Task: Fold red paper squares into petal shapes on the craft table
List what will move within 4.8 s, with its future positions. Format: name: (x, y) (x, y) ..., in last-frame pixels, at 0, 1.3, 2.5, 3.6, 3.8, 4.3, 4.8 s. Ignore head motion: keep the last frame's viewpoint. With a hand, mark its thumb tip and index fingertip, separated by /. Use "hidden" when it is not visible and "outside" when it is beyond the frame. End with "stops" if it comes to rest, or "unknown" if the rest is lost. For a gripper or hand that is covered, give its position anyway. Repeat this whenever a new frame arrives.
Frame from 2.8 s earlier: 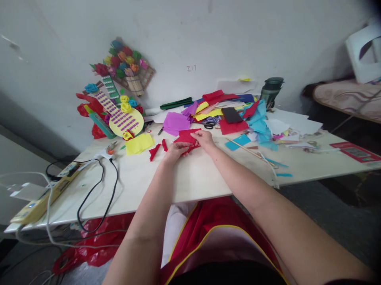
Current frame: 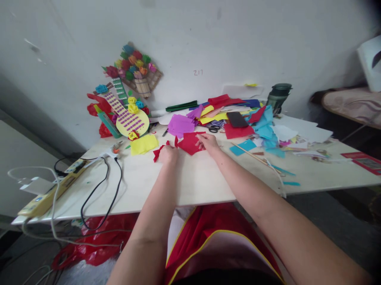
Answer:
red paper square: (190, 143) (193, 142) (193, 135) (192, 148) (193, 149) (194, 149) (192, 146)
left hand: (177, 148)/(174, 149) (174, 150)/(177, 149) (180, 139)/(180, 140) (183, 138)/(183, 139) (183, 139)/(185, 139) (188, 145)/(188, 141) (186, 144)/(184, 135)
right hand: (197, 135)/(196, 138) (190, 152)/(190, 151) (198, 132)/(200, 134) (201, 134)/(203, 135) (205, 129)/(201, 135) (199, 140)/(198, 137) (201, 146)/(205, 146)

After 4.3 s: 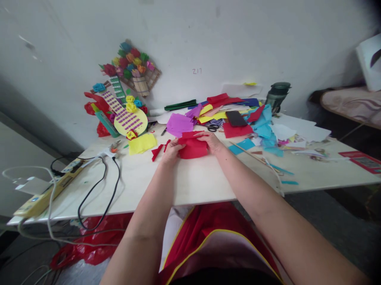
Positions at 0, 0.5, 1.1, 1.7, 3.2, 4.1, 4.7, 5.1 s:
red paper square: (193, 148) (190, 145) (194, 148) (194, 156) stops
right hand: (197, 139)/(196, 136) (200, 145)/(203, 145) (200, 134)/(199, 134) (196, 146)/(198, 143) (200, 143)/(196, 140) (200, 143)/(196, 141) (200, 143)/(194, 142) (200, 144)/(194, 144)

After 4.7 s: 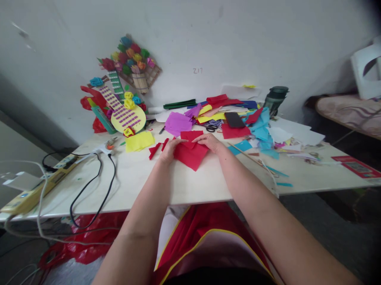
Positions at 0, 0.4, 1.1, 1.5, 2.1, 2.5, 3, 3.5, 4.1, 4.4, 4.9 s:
left hand: (181, 140)/(186, 140) (188, 144)/(188, 144) (188, 142)/(183, 146) (186, 143)/(182, 147) (188, 145)/(188, 148) (190, 147)/(184, 150) (189, 144)/(184, 148) (184, 139)/(183, 142) (184, 138)/(184, 142) (185, 140)/(181, 145) (188, 141)/(183, 145)
right hand: (198, 143)/(192, 142) (197, 144)/(192, 143) (196, 141)/(192, 137) (196, 142)/(192, 141) (195, 145)/(191, 143) (195, 143)/(191, 141) (195, 136)/(191, 136) (189, 143)/(189, 140) (188, 145)/(188, 139) (189, 145)/(189, 140) (189, 148)/(187, 143)

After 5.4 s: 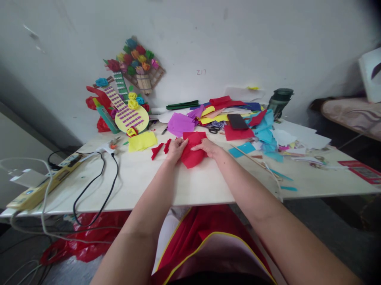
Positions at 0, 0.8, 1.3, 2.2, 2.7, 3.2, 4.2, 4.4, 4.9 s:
right hand: (191, 150)/(190, 145) (193, 146)/(193, 141) (193, 146)/(193, 140) (192, 147)/(191, 141) (192, 144)/(192, 140) (190, 148)/(190, 143) (190, 147)/(190, 143) (194, 138)/(194, 141) (193, 142)/(197, 143)

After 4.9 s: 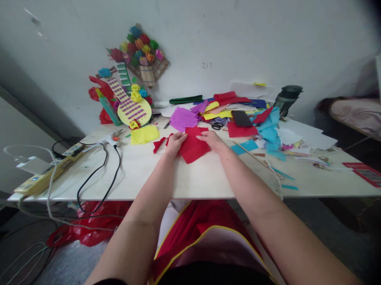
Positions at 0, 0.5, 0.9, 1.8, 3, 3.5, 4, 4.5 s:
right hand: (195, 137)/(199, 139) (195, 136)/(194, 135) (196, 136)/(193, 133) (195, 138)/(192, 133) (197, 137)/(193, 138) (195, 138)/(193, 138) (195, 134)/(191, 132) (193, 139)/(190, 136)

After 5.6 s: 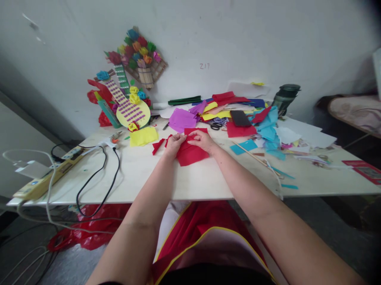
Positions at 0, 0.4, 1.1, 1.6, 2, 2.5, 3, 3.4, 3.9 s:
left hand: (187, 136)/(185, 139) (188, 136)/(186, 138) (191, 139)/(186, 142) (194, 142)/(188, 143) (194, 144)/(189, 145) (195, 145)/(189, 146) (193, 142)/(188, 145) (191, 140)/(187, 142) (189, 138)/(187, 139)
right hand: (189, 141)/(188, 137) (190, 138)/(196, 143) (191, 137)/(197, 142) (192, 137)/(197, 141) (192, 138)/(194, 140) (192, 138)/(193, 140) (191, 137)/(200, 141) stops

